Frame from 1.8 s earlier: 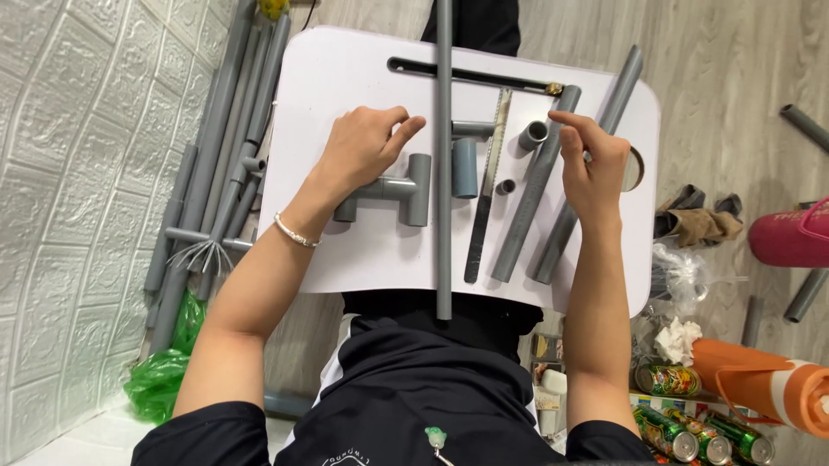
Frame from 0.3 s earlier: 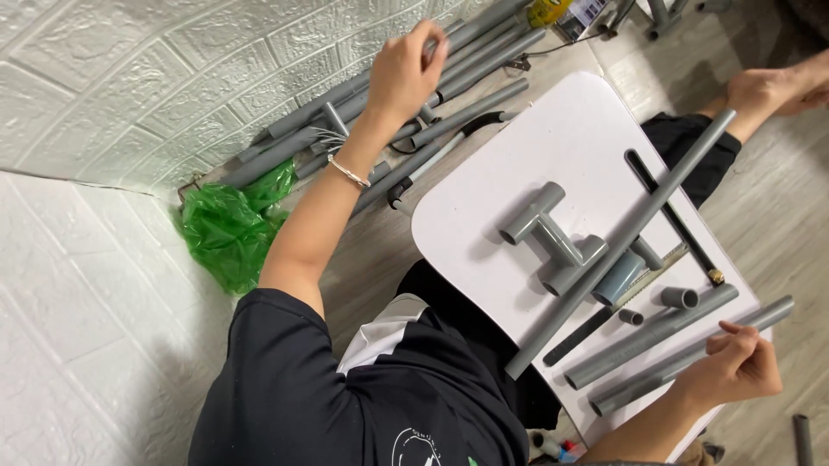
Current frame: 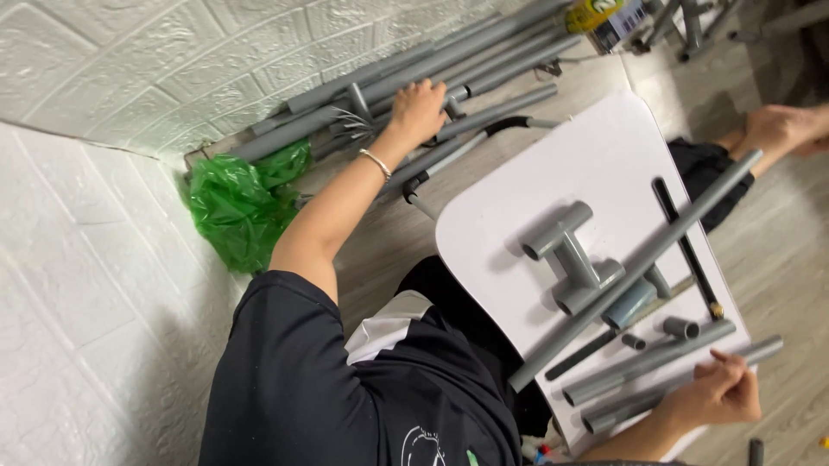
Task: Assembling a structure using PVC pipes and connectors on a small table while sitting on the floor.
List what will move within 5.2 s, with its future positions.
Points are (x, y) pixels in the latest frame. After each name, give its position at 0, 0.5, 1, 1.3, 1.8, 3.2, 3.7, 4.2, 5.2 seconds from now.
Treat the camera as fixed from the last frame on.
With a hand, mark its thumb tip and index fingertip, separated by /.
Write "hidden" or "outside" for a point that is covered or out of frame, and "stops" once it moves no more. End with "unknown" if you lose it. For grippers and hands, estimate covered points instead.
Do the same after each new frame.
gray PVC tee with side pipe and short frayed end: (361, 106) (361, 106) (391, 132) (406, 134) (472, 92) outside outside outside outside
gray PVC tee pipe with wide whisk-like end: (382, 122) (421, 123) (391, 168) (396, 171) (454, 131) outside outside outside outside
left hand: (437, 115)/(438, 106) (449, 128)/(457, 112) (416, 170)/(409, 164) (423, 173)/(417, 167) (485, 137)/(497, 106) outside outside outside outside
right hand: (737, 372)/(717, 362) (750, 369)/(722, 365) (755, 373)/(730, 364) (761, 375)/(743, 367) (754, 380)/(741, 376) outside outside outside outside

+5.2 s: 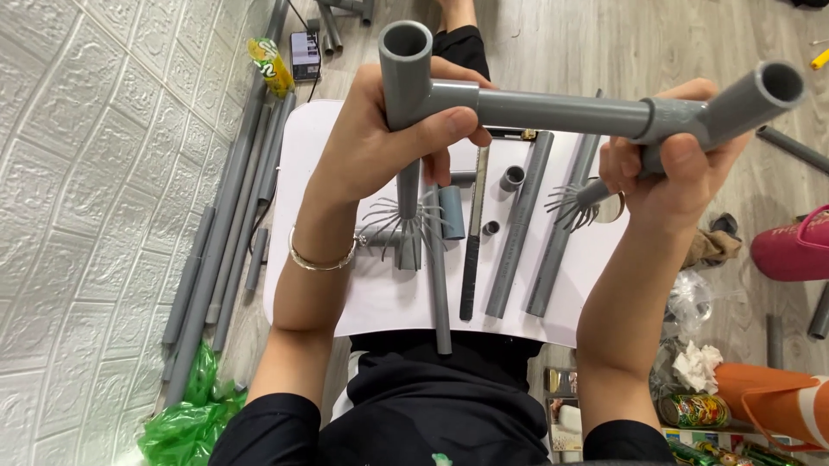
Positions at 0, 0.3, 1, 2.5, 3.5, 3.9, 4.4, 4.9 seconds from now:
gray PVC tee with side pipe and short frayed end: (654, 153) (651, 160) (650, 160) (638, 138) (606, 51) (645, 33) (707, 76) (673, 88)
gray PVC tee pipe with wide whisk-like end: (408, 142) (405, 145) (403, 151) (377, 134) (328, 105) (352, 115) (347, 148) (352, 150)
left hand: (466, 125)/(483, 94) (466, 132)/(481, 99) (459, 126)/(475, 97) (362, 38)/(411, 51) (322, 25)/(352, 58) (344, 44)/(374, 71) (337, 64)/(375, 87) (313, 61)/(365, 82)
right hand: (683, 148)/(660, 121) (677, 155)/(655, 123) (670, 157)/(641, 127) (680, 117)/(641, 91) (629, 18)/(616, 8) (669, 2)/(658, 3) (765, 20)/(725, 15) (714, 75)/(663, 82)

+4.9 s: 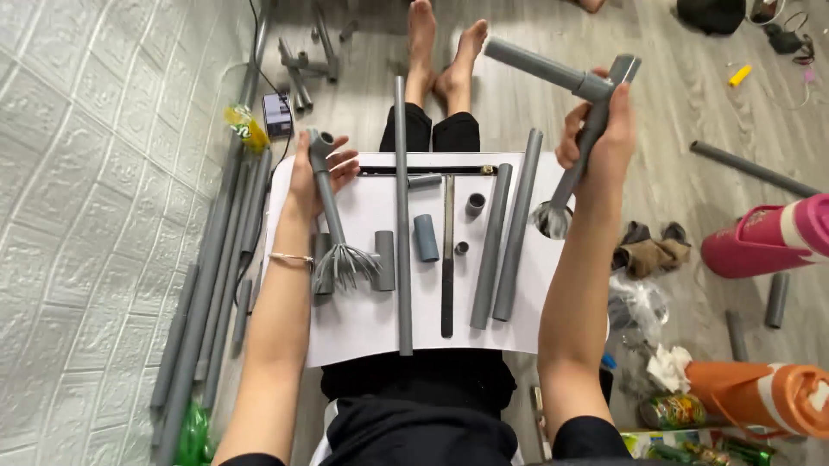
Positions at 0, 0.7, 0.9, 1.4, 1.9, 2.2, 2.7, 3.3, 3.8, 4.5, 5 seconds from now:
gray PVC tee with side pipe and short frayed end: (592, 129) (531, 191) (521, 194) (513, 198) (523, 187) (534, 187) (540, 179) (607, 111) (585, 89) (608, 88) (643, 91)
gray PVC tee pipe with wide whisk-like end: (329, 205) (342, 214) (348, 216) (350, 214) (354, 216) (352, 215) (350, 214) stops
left hand: (288, 133)/(335, 146) (319, 140)/(347, 170) (327, 141)/(354, 172) (333, 141)/(358, 174) (334, 141)/(358, 172) (332, 141)/(356, 171) (329, 142)/(355, 170) (329, 144)/(357, 169) stops
right hand: (621, 116)/(583, 125) (554, 149)/(523, 150) (547, 153)/(519, 153) (530, 157)/(507, 156) (550, 149)/(520, 169) (568, 157)/(536, 136) (551, 160)/(569, 128) (606, 127)/(596, 133) (545, 103)/(543, 133) (563, 105)/(569, 112) (617, 115)/(607, 139)

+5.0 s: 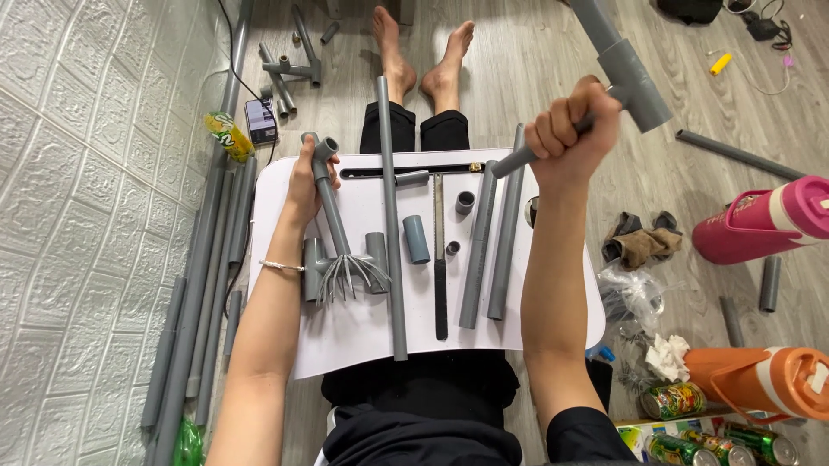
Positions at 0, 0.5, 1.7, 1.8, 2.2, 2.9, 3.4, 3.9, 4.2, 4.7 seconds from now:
gray PVC tee with side pipe and short frayed end: (619, 62) (595, 72) (542, 117) (578, 151) (588, 225) (546, 210) stops
gray PVC tee pipe with wide whisk-like end: (329, 207) (331, 212) (205, 202) (189, 242) (226, 271) (275, 265) (356, 233) (414, 159) (491, 127) (536, 125)
left hand: (306, 136)/(337, 157) (305, 137)/(338, 162) (300, 197)/(274, 178) (304, 223)/(277, 212) (318, 276)/(310, 249) (361, 277)/(353, 251) (450, 315)/(451, 234) (479, 266)/(491, 185) (339, 154)/(336, 145) (326, 173)/(320, 191)
right hand: (596, 91)/(588, 117) (575, 101)/(575, 129) (524, 149)/(528, 135) (558, 177)/(561, 167) (581, 240)/(573, 244) (539, 222)/(559, 223) (447, 286)/(446, 252) (446, 198)/(469, 219) (482, 160)/(493, 196) (516, 158)/(525, 182)

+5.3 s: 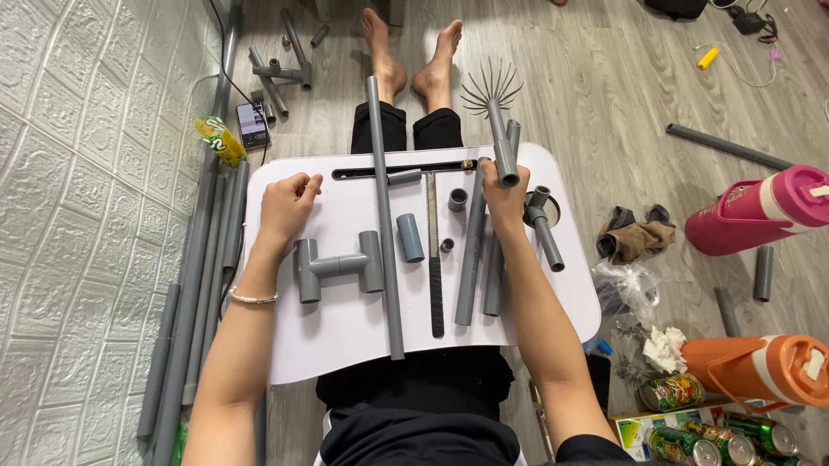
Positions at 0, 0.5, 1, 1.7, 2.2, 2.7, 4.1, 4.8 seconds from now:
gray PVC tee pipe with wide whisk-like end: (500, 136) (503, 136) (478, 126) (485, 135) (481, 122) (446, 143) (769, 174) outside
left hand: (320, 178)/(318, 195) (321, 180)/(317, 196) (317, 179)/(317, 194) (316, 181)/(316, 195) (315, 182)/(316, 197) (316, 182)/(317, 197) (313, 181)/(317, 195) (300, 176)/(302, 186)
right hand: (486, 164)/(486, 184) (490, 165)/(492, 187) (467, 174)/(476, 193) (470, 168)/(478, 195) (466, 167)/(466, 197) (437, 178)/(447, 209) (685, 163)/(651, 180) outside

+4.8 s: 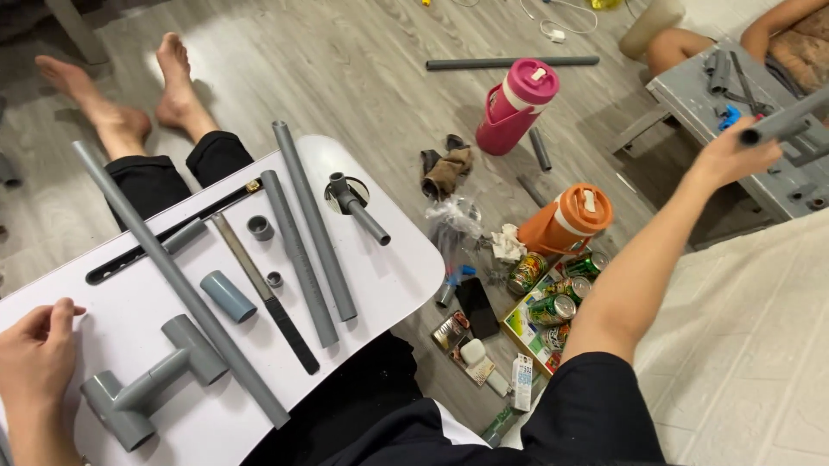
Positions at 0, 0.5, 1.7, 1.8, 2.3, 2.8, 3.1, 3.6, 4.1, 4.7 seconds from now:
gray PVC tee pipe with wide whisk-like end: (793, 114) (655, 131) (247, 182) (227, 186) (234, 165) (198, 251) (193, 272) (198, 303) (207, 315) (212, 267)
left hand: (61, 303)/(73, 311) (82, 300)/(92, 306) (83, 293)/(102, 311) (90, 291)/(105, 311) (86, 294)/(102, 310) (154, 289)/(77, 270) (193, 276)/(183, 254) (213, 292)/(203, 296) (217, 321)/(208, 316) (211, 260)/(203, 252)
right hand: (757, 114)/(768, 132) (652, 89)/(649, 87) (253, 213)/(288, 231) (257, 212)/(289, 232) (253, 214)/(286, 245) (236, 268)/(278, 281) (239, 294)/(275, 297) (227, 312)/(266, 313) (251, 318)/(274, 317) (254, 268)/(269, 265)

